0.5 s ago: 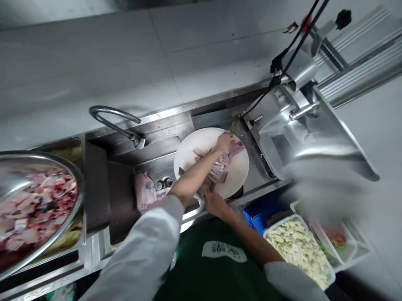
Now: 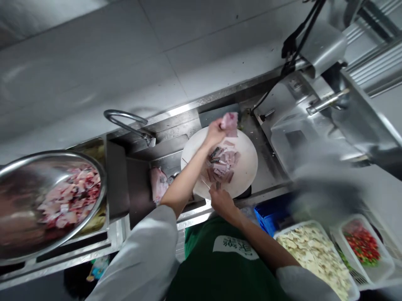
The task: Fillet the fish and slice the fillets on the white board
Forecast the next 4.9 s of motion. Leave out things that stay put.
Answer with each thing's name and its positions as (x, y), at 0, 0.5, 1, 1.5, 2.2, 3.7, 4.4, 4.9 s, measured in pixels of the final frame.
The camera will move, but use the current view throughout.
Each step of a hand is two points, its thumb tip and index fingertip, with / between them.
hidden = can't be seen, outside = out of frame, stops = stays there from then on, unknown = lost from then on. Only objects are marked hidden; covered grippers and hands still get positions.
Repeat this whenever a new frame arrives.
steel cleaver: (206, 182) (211, 168) (203, 171) (193, 165) (204, 162) (168, 184) (216, 188) (247, 190)
small pink fish chunk: (230, 124) (195, 175) (194, 177) (191, 179) (200, 183) hidden hidden hidden
bunch of sliced fish strips: (222, 163) (222, 163) (222, 163) (222, 163) (222, 163) (145, 164) (56, 199) hidden
left hand: (230, 128)/(227, 127) (193, 171)/(191, 171) (198, 179)/(199, 178) (193, 180)/(195, 180) (188, 185)/(188, 178) (157, 175)/(147, 165) (28, 202)/(30, 201) (188, 157)/(190, 150)
right hand: (213, 194)/(209, 190) (220, 181)/(221, 181) (211, 186)/(213, 186) (201, 180)/(205, 178) (210, 183)/(217, 182) (158, 193)/(166, 194) unknown

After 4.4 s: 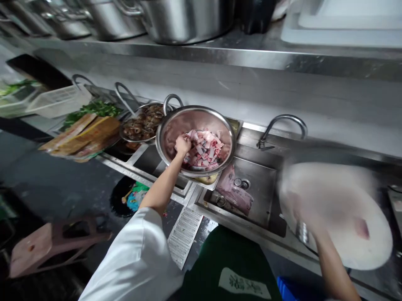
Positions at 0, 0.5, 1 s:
steel cleaver: (358, 251) (394, 286) (361, 239)
few small fish slices: hidden (339, 202) (343, 215)
left hand: (191, 139)/(192, 139) (314, 192)/(314, 185) (344, 221)/(349, 214)

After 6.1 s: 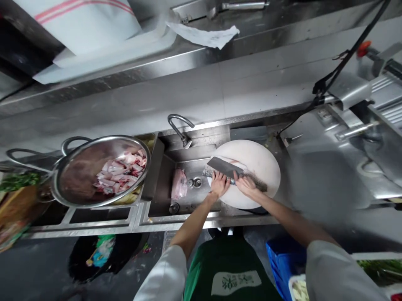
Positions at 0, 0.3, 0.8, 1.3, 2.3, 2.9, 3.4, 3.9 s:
steel cleaver: (227, 170) (227, 170) (226, 166) (228, 167) (247, 150) (230, 165) (225, 159) (224, 157)
long skin-on fish fillet: (234, 174) (232, 174) (231, 174) (229, 171) stops
left hand: (229, 179)/(229, 176) (228, 177)/(228, 175) (229, 176)/(231, 174) (229, 176)/(231, 174) (228, 175)/(230, 167) (228, 175)/(230, 169) (228, 174)/(230, 168) (227, 171)/(230, 166)
right hand: (240, 180)/(236, 172) (241, 180)/(239, 172) (237, 177)/(239, 170) (239, 175)/(242, 167) (251, 166)/(253, 162) (241, 171)/(243, 165) (241, 168)/(243, 163) (239, 164)/(240, 161)

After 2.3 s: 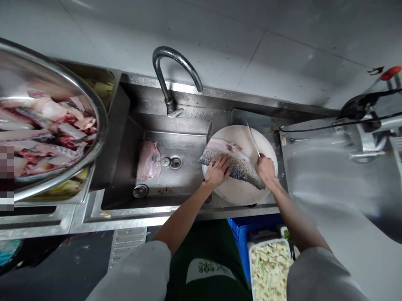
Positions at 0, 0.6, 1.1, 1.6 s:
steel cleaver: (254, 144) (230, 156) (225, 147) (224, 145)
right hand: (257, 163)/(256, 158) (244, 166)/(244, 158) (243, 163)/(244, 156) (241, 157)/(241, 154)

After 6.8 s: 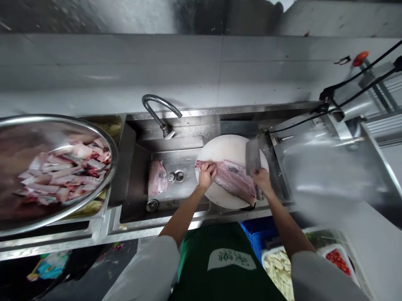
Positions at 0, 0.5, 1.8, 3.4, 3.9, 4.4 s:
steel cleaver: (253, 159) hidden (254, 169) (263, 169) (250, 168) (199, 178)
long skin-on fish fillet: (229, 178) (227, 180) (226, 177) (228, 178) (142, 180) (120, 187)
left hand: (215, 169)/(216, 168) (215, 170)/(216, 168) (244, 197)/(246, 193) (234, 198)/(240, 195) (128, 187)/(117, 197) (113, 182)/(107, 183)

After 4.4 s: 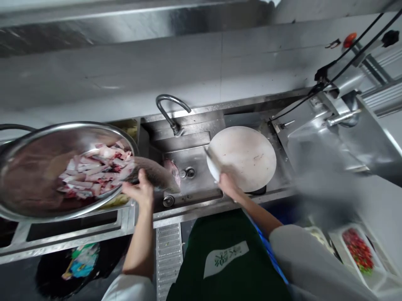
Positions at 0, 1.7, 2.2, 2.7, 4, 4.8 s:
steel cleaver: (213, 166) (258, 154) (256, 155) (252, 139) (237, 160) (228, 141)
long skin-on fish fillet: (150, 174) (241, 163) stops
left hand: (144, 168)/(139, 171) (238, 164)/(238, 166) (249, 165)/(249, 162) (241, 167)/(243, 165) (228, 170)/(229, 171) (207, 171)/(210, 170)
right hand: (222, 183)/(218, 182) (266, 170)/(264, 171) (264, 171)/(260, 170) (259, 147)/(259, 146) (246, 175)/(246, 176) (233, 153)/(234, 152)

